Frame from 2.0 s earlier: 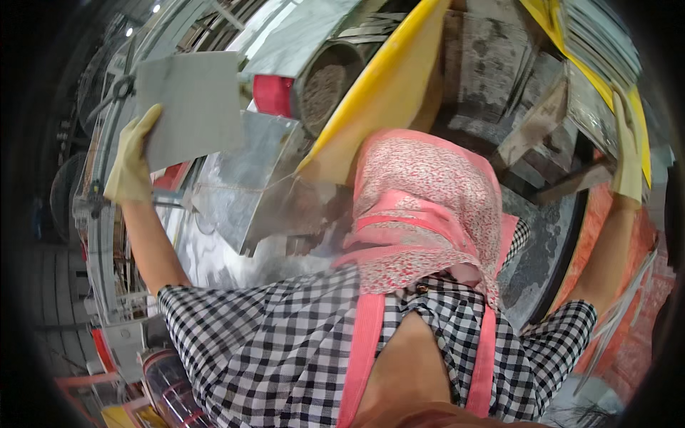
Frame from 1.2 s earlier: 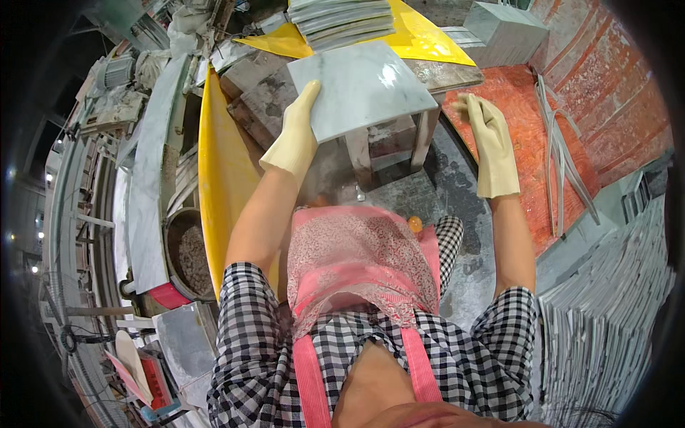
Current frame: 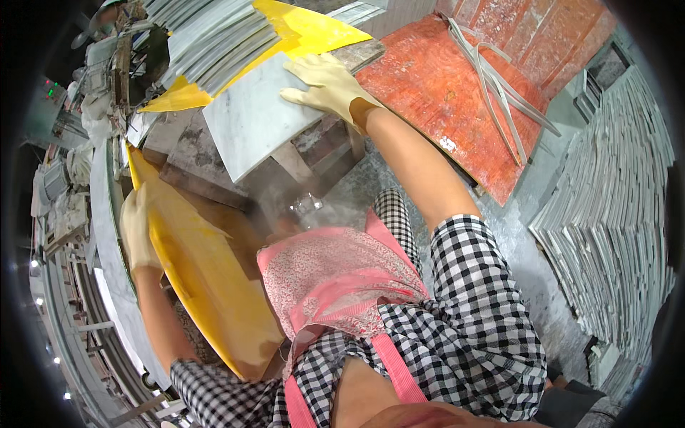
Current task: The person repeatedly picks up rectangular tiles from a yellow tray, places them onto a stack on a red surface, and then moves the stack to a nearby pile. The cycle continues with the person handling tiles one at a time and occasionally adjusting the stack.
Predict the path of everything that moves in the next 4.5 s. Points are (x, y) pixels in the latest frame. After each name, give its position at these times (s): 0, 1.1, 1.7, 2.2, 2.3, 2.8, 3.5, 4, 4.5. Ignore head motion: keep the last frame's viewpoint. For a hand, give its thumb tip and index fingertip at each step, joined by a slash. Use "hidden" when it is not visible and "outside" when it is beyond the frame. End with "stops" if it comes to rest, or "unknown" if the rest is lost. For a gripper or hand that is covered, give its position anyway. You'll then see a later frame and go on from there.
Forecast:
square grey marble tile: hidden (156, 361) (144, 360) (259, 106) (272, 99) (284, 102) stops
square veined marble tile: hidden hidden hidden hidden hidden hidden (126, 306) (130, 305) (116, 316)
left hand: (146, 191)/(155, 187) (160, 377)/(168, 386) (156, 395)/(147, 388) (207, 120)/(214, 114) (223, 103)/(231, 100) (167, 115)/(164, 142) (129, 323)/(128, 325) (118, 316)/(122, 320) (93, 327)/(91, 325)
right hand: (285, 95)/(289, 68) (299, 93)/(302, 64) (301, 85)/(301, 67) (318, 40)/(309, 34) (309, 51)/(304, 39) (294, 89)/(296, 57) (309, 85)/(309, 55) (314, 80)/(313, 53) (315, 80)/(314, 52)

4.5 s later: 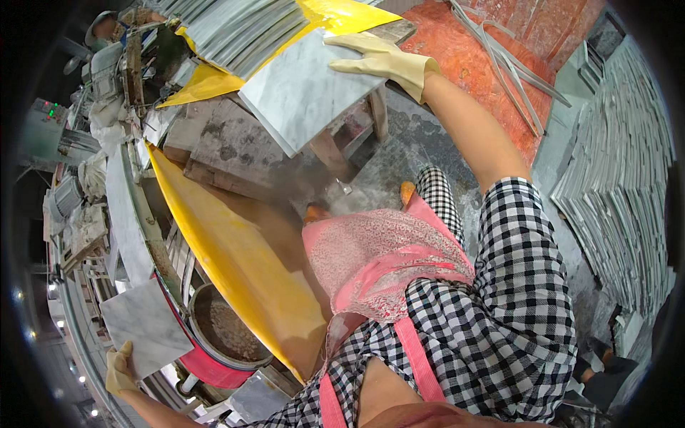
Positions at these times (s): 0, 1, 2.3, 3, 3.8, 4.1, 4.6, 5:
square veined marble tile: (147, 326) (218, 123) (306, 89) stops
left hand: (123, 341)/(121, 339) (160, 161)/(157, 151) (251, 117)/(262, 117) (251, 121)/(258, 119) (157, 254)/(142, 257) (154, 265)/(152, 269) (156, 266)/(148, 273) (155, 259)/(143, 261)
right hand: (335, 68)/(328, 41) (340, 35)/(331, 26) (327, 71)/(322, 47) (329, 69)/(323, 50) (340, 64)/(326, 53) (321, 67)/(318, 52) (325, 61)/(317, 45) (325, 62)/(317, 45)

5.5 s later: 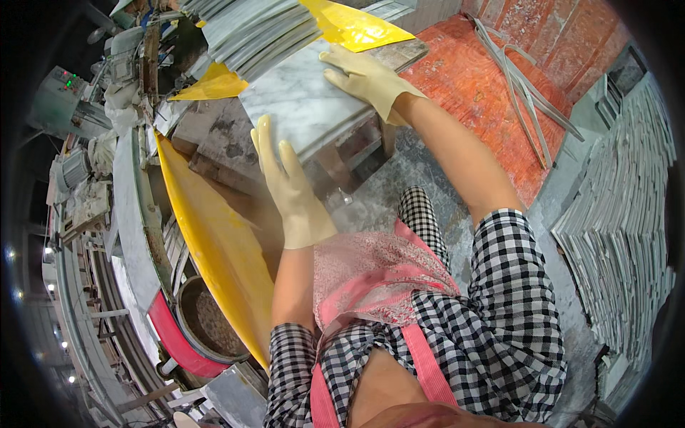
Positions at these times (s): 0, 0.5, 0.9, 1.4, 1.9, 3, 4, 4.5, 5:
square veined marble tile: (304, 101) (304, 101) (304, 101) (304, 101) (305, 100) (372, 130) (372, 130) (372, 130) hidden
square grey marble tile: hidden hidden hidden (143, 290) (143, 290) (173, 255) (148, 274) (204, 164) (355, 107)
left hand: (278, 142)/(263, 120) (264, 149)/(264, 126) (263, 145)/(266, 127) (263, 142)/(266, 123) (265, 139)/(267, 120) (162, 274)/(149, 277) (144, 287)/(151, 285) (233, 199)/(249, 188) (355, 127)/(364, 127)
right hand: (329, 77)/(323, 57) (332, 91)/(320, 67) (326, 84)/(320, 70) (387, 51)/(386, 83) (343, 76)/(342, 97) (430, 105)/(419, 109) (450, 134)/(443, 144) (426, 130)/(413, 145) (434, 115)/(411, 139)

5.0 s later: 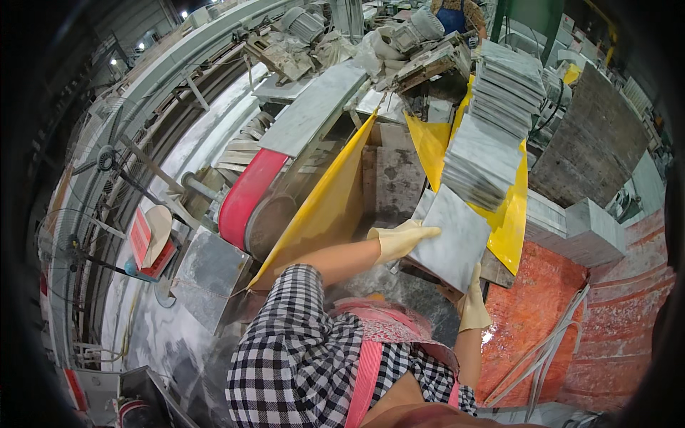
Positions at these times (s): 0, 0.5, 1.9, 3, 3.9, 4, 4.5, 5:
square grey marble tile: (449, 235) (453, 231) (493, 258) (574, 242) (573, 234) (577, 236) (581, 236) (602, 240)
left hand: (442, 229)/(445, 232) (417, 223)/(393, 218) (452, 229)/(443, 234) (543, 243)/(536, 260) (548, 238)/(544, 249) (553, 240)/(549, 249) (562, 233)/(558, 237) (592, 231)/(586, 228)
right hand: (480, 261)/(459, 259) (464, 258)/(452, 263) (483, 292)/(473, 283) (570, 269)/(567, 275) (569, 245)/(572, 254) (571, 246)/(574, 255) (570, 247)/(575, 254) (589, 256)/(592, 259)

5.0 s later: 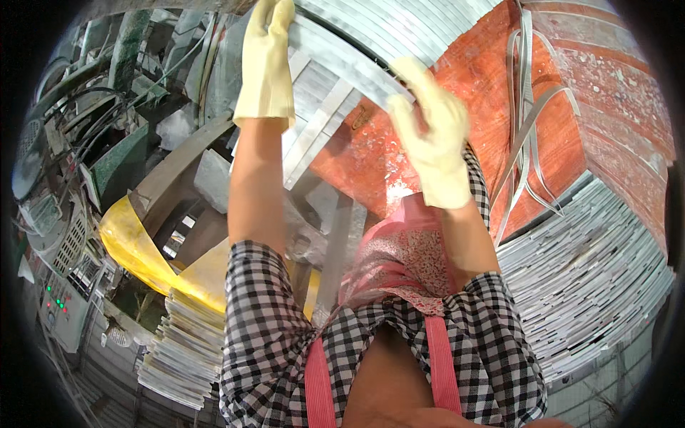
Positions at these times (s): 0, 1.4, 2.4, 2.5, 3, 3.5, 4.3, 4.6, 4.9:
square grey marble tile: (340, 62) (348, 61) (387, 102) (387, 102) (387, 102) (387, 102) hidden hidden hidden
left hand: (294, 3)/outside (290, 15)/(295, 7) outside/(248, 5) outside/(235, 0) outside/(238, 8) (246, 8)/(257, 16) (311, 240)/(315, 223) (296, 266)/(292, 248) (298, 259)/(297, 243)
right hand: (397, 94)/(414, 59) (432, 70)/(420, 61) (458, 105)/(444, 92) (455, 105)/(440, 93) (438, 92)/(420, 82) (429, 94)/(410, 86) (491, 163)/(489, 133) (491, 214)/(491, 213) (519, 233)/(513, 227)

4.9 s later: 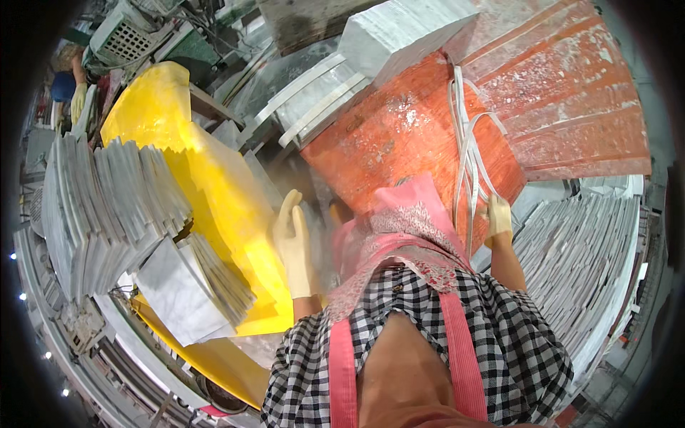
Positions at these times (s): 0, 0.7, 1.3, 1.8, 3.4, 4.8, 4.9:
square grey marble tile: hidden hidden hidden (158, 406) (143, 388) (246, 353) (244, 362)
left hand: (296, 207)/(295, 195) (382, 280)/(378, 264) (285, 372)/(275, 358) (221, 399)/(216, 389) (146, 382)/(149, 380) (162, 335)/(163, 329) (134, 330)/(130, 323)
right hand: (492, 197)/(485, 201) (462, 287)/(466, 284) (452, 256)/(449, 254) (266, 330)/(256, 315) (177, 366)/(179, 353) (302, 343)/(302, 340) (301, 357)/(299, 347)

